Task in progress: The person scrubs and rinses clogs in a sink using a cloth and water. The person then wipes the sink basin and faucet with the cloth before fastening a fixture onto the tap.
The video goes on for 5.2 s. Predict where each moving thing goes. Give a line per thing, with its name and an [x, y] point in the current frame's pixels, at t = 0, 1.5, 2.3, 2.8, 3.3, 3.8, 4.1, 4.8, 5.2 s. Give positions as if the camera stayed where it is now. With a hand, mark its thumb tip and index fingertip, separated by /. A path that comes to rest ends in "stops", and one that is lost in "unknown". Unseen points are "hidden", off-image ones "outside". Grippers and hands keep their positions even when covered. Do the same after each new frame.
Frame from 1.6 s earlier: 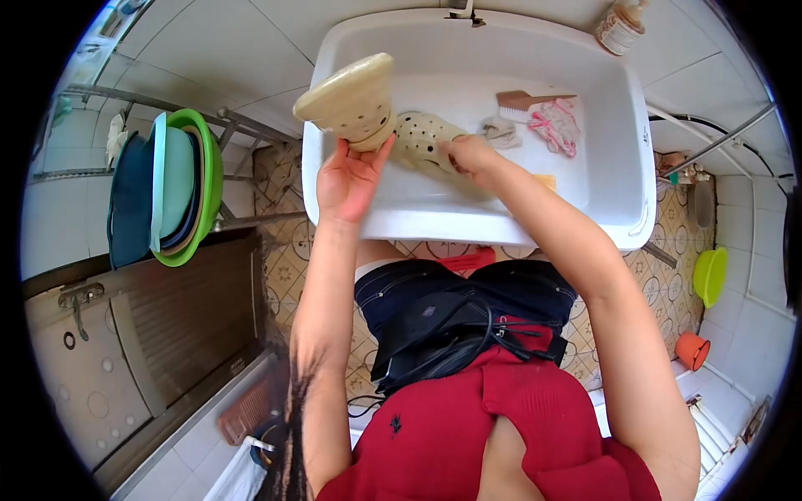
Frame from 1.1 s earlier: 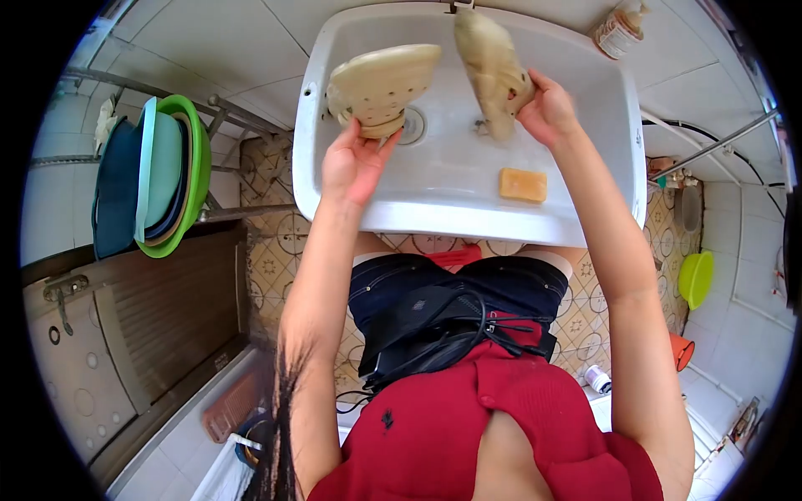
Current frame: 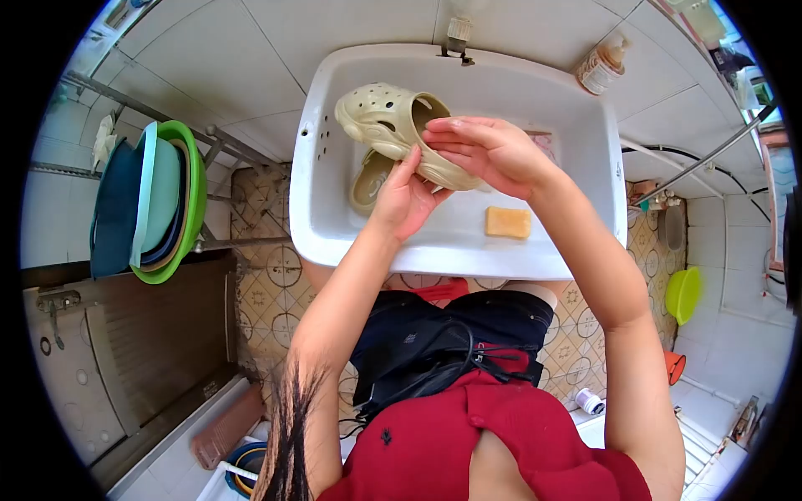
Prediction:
beige clog: [401, 132] [413, 136] [417, 133] [418, 147] [418, 158] [411, 154] [417, 163] [437, 157] [434, 152]
pink and white cloth: [541, 144] [541, 144] [541, 144] [541, 144] [523, 165] [412, 138] [422, 156] [441, 190] [469, 125]
small grey scrubbing rag: [476, 169] [476, 169] [470, 168] [492, 165] [496, 170] stops
left hand: [413, 146]/[436, 135] [390, 139]/[425, 128] [419, 144]/[430, 138] [420, 163]/[428, 156] [419, 175]/[428, 167] [431, 187]/[430, 162] [431, 195]/[431, 171] [445, 208]/[432, 173] [423, 200]/[406, 161]
right hand: [455, 124]/[433, 125] outside [482, 177]/[472, 160] [507, 167]/[506, 159] [530, 163]/[528, 153] [430, 178]/[417, 167] [399, 156]/[401, 149] [477, 184]/[464, 171] [484, 122]/[476, 109]

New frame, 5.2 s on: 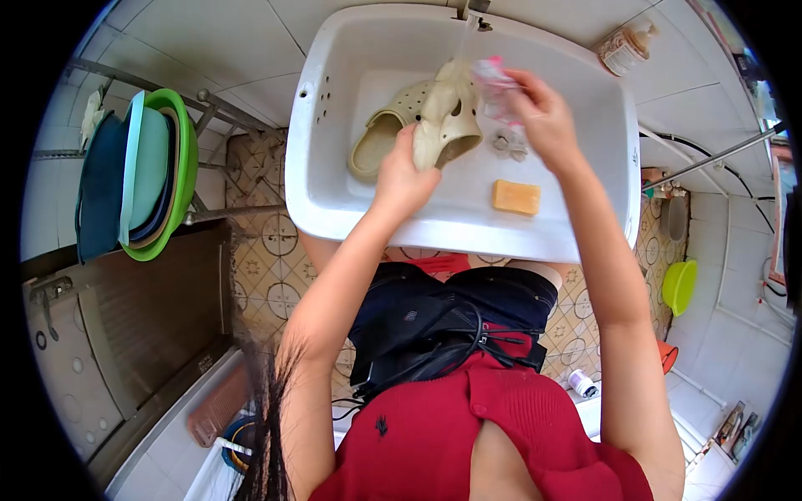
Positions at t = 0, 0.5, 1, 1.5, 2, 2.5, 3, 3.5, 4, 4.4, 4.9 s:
beige clog: [447, 118] [443, 135] [441, 139] [440, 157] [443, 161] [450, 139] [458, 132] [506, 95] [505, 79] [428, 92] [400, 83]
pink and white cloth: [497, 90] [450, 86] [446, 97] [434, 123] [442, 124] [477, 105] [528, 148] stops
left hand: [434, 169]/[415, 127] [418, 166]/[411, 134] [419, 165]/[412, 133] [418, 166]/[414, 140] [422, 167]/[416, 137] [421, 161]/[416, 134] [421, 150]/[430, 137] [395, 105]/[404, 110] [384, 99]/[377, 101] [388, 92]/[356, 77] [345, 86]/[319, 85]
right hand: [505, 89]/[497, 76] [460, 91]/[458, 84] [455, 108]/[448, 99] [438, 143]/[425, 133] [444, 143]/[433, 139] [491, 112]/[480, 106] [514, 93]/[509, 96] [535, 78]/[548, 81] [531, 71]/[558, 60] [501, 82]/[484, 89] [479, 71]/[456, 75]

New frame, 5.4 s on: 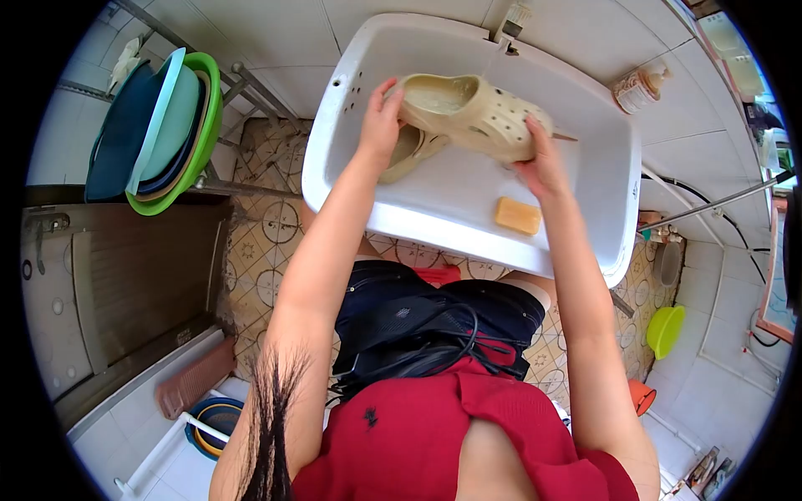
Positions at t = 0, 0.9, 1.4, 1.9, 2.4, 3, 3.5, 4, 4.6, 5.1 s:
beige clog: [414, 149] [483, 143] [533, 155] [511, 193] [472, 168] [478, 179] [461, 190] [485, 170] [515, 145] [635, 143]
beige clog: [471, 115] [600, 167] [632, 167] [545, 124] [465, 83] [487, 89] [495, 91] [484, 76] [468, 54] [538, 192]
left hand: [398, 93]/[392, 82] [470, 132]/[466, 131] [494, 130]/[506, 136] [510, 154]/[484, 111] [456, 107]/[451, 101] [451, 109]/[463, 112] [449, 115]/[470, 121] unknown
right hand: [532, 117]/[522, 116] [620, 202]/[638, 202] [654, 210]/[668, 207] [565, 140]/[592, 143] [540, 52]/[587, 19] outside outside unknown

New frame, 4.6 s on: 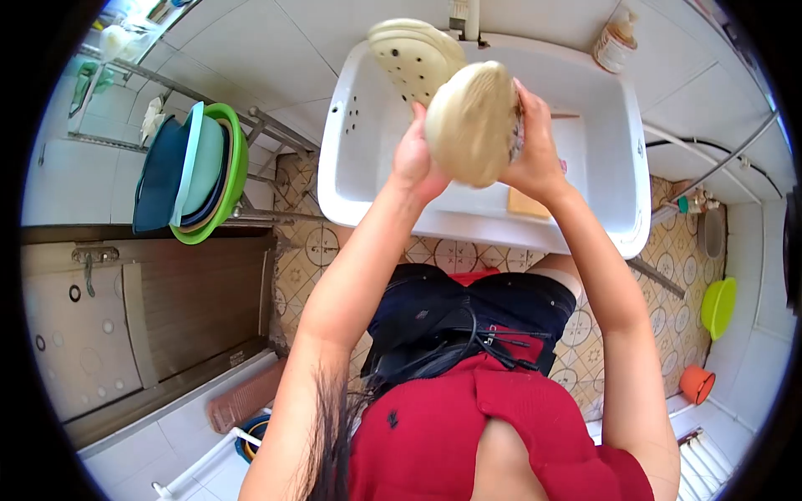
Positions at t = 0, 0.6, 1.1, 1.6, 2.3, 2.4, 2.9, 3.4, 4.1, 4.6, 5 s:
beige clog: [474, 123] [612, 94] [549, 118] [517, 97] [241, 234] [243, 253] [320, 253] [330, 228] hidden hidden hidden
beige clog: [415, 58] [521, 165] [509, 191] [495, 175] [261, 275] [259, 287] [346, 261] [345, 250] hidden hidden hidden
left hand: [414, 99]/[461, 97] [475, 154]/[485, 158] [478, 160]/[469, 130] [475, 126]/[477, 117] [235, 263]/[237, 253] [241, 279]/[246, 274] [319, 255]/[329, 258] [317, 247]/[324, 250] [377, 142]/[374, 122] [400, 162]/[398, 144] [661, 241]/[702, 276]
right hand: [480, 156]/[523, 81] [570, 130]/[580, 107] [522, 143]/[536, 103] [518, 125]/[510, 94] outside outside outside outside [559, 131]/[552, 89] [699, 161]/[719, 45] unknown

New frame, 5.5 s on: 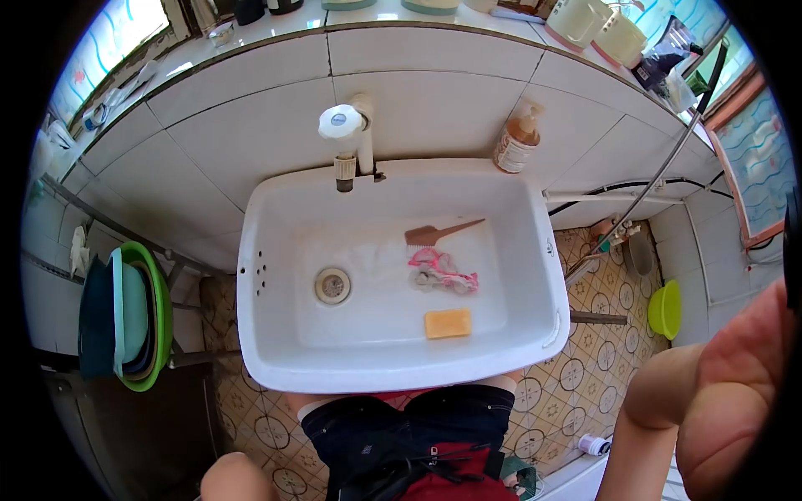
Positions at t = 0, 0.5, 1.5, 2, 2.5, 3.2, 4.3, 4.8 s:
pink and white cloth: [444, 271] [444, 271] [444, 271] [444, 271] [444, 271] [444, 271] [426, 261] [374, 249]
small grey scrubbing rag: [425, 278] [425, 278] [425, 278] [425, 278] [425, 278] [425, 278] [425, 278] [356, 242]

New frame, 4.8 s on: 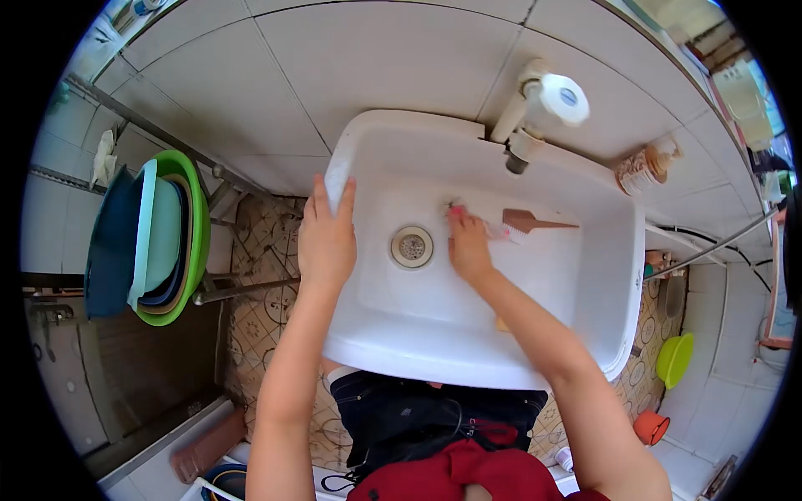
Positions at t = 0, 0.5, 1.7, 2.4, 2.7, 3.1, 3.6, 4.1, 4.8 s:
pink and white cloth: [469, 220] [418, 187] [383, 118] [556, 181] [572, 173] [595, 212] [519, 216] [560, 271] [556, 290]
small grey scrubbing rag: [452, 208] [383, 192] [391, 194] stops
brown brush with white bristles: [528, 223] [528, 223] [528, 223] [528, 223] [528, 223] [528, 223] [473, 239] stops
right hand: [455, 237]/[450, 214] [417, 207]/[405, 193] [385, 148]/[366, 123] [554, 205]/[558, 178] [570, 191]/[578, 164] [586, 227]/[597, 208] [525, 234]/[522, 217] [561, 284]/[569, 266] [558, 312]/[561, 277]

